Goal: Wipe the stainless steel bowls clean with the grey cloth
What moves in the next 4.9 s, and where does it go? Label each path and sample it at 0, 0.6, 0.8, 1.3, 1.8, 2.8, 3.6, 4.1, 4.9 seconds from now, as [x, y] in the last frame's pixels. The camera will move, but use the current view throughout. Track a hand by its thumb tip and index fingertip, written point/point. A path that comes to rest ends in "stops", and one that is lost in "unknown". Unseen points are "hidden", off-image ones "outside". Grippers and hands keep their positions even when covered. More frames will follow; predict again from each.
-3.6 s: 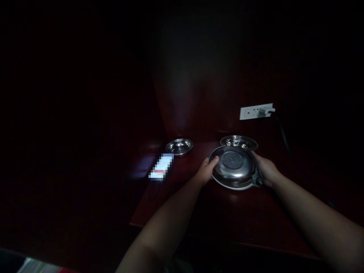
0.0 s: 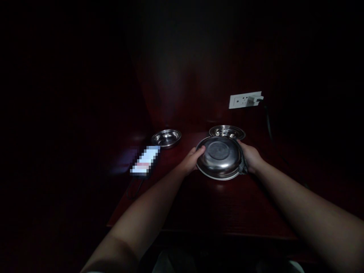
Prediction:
left hand: [205, 147]/[207, 150] [205, 147]/[208, 150] [205, 147]/[208, 150] [206, 147]/[208, 150] [205, 147]/[208, 151] [205, 147]/[210, 152] [195, 142]/[208, 149] [198, 144]/[211, 147] [201, 145]/[210, 146]

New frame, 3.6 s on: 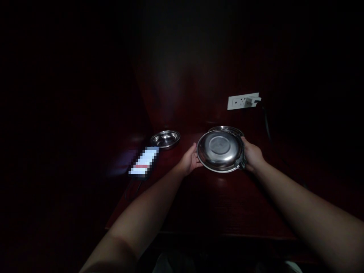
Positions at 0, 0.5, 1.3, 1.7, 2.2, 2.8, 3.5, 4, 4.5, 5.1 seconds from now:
left hand: [195, 143]/[207, 149] [197, 145]/[210, 148] [201, 146]/[209, 146] [202, 147]/[210, 148] [201, 146]/[209, 146] [203, 147]/[208, 146] [206, 149]/[208, 149] stops

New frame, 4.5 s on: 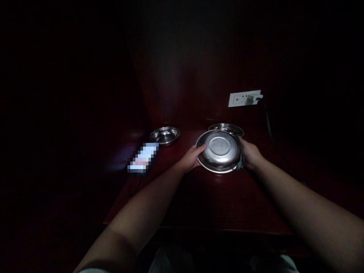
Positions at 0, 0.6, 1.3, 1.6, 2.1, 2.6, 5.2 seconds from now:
grey cloth: [241, 162] [240, 162] [241, 163] [241, 165] [242, 161] [238, 164] [231, 165]
left hand: [207, 146]/[208, 145] [207, 146]/[208, 146] [205, 145]/[205, 145] [205, 146]/[205, 145] [207, 149]/[207, 147] [203, 149]/[200, 146] [196, 147]/[205, 147]
right hand: [237, 137]/[233, 141] [237, 138]/[232, 141] [234, 138]/[229, 144] [233, 138]/[228, 145] [239, 136]/[235, 140] [232, 146]/[231, 149] [235, 154]/[234, 154]

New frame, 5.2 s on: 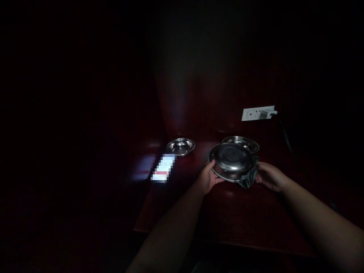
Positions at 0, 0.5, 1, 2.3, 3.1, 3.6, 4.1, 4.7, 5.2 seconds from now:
stainless steel bowl: [233, 162] [232, 162] [230, 162] [228, 167] [223, 161] [223, 166] [232, 191] [225, 159] [223, 165]
grey cloth: [249, 178] hidden hidden [251, 179] [240, 170] [244, 175] [261, 185] [245, 171] [245, 176]
left hand: [214, 160]/[222, 160] [218, 161]/[217, 161] [219, 161]/[217, 159] [213, 157]/[212, 155] [208, 156]/[212, 155] [212, 155]/[213, 158] [223, 168]/[225, 172] [205, 150]/[213, 153] [212, 155]/[212, 158]

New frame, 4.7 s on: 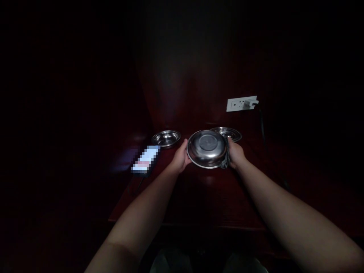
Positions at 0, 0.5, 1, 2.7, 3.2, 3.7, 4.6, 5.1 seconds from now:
stainless steel bowl: [207, 149] [205, 155] [207, 169] [210, 150] [210, 153] [210, 156] [210, 162] [210, 159]
grey cloth: [226, 160] [225, 165] [232, 173] hidden [228, 166] [229, 168] [231, 174] [232, 171]
left hand: [187, 140]/[196, 143] [193, 144]/[195, 148] [196, 152]/[200, 156] [191, 146]/[194, 149] [193, 148]/[196, 148] [193, 149]/[196, 149] [195, 150]/[197, 152] [189, 146]/[193, 148]
right hand: [227, 137]/[221, 140] [220, 141]/[216, 145] [214, 149]/[211, 153] unknown

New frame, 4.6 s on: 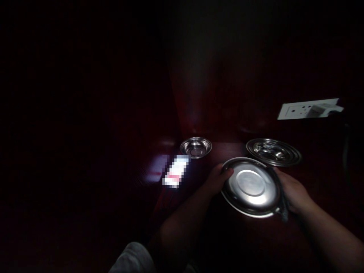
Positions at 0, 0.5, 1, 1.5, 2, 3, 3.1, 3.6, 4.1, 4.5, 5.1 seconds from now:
stainless steel bowl: [251, 187] [251, 183] [251, 175] [247, 178] [245, 177] [243, 176] [243, 176] [243, 175] [244, 174] [240, 174] [251, 187]
grey cloth: [283, 209] [283, 204] [278, 198] [275, 198] [274, 195] [273, 195] [274, 196] [274, 195] [276, 185] [283, 175] [264, 171]
left hand: [233, 170]/[234, 171] [226, 165]/[229, 165] [232, 167]/[232, 165] [229, 165]/[231, 163] [228, 164]/[231, 161] [227, 162]/[230, 162] [226, 162]/[230, 162] [226, 161]/[232, 160] [226, 161]/[231, 159] [223, 157]/[229, 157] [231, 164]/[238, 166]
right hand: [270, 169]/[264, 170] [274, 168]/[268, 170] [279, 166]/[271, 168] [273, 165]/[265, 167] [270, 163]/[261, 165] [271, 162]/[259, 164] [271, 162]/[259, 164] [272, 161]/[259, 164] [283, 161]/[273, 164] [310, 162]/[291, 164] [260, 171]/[254, 159]

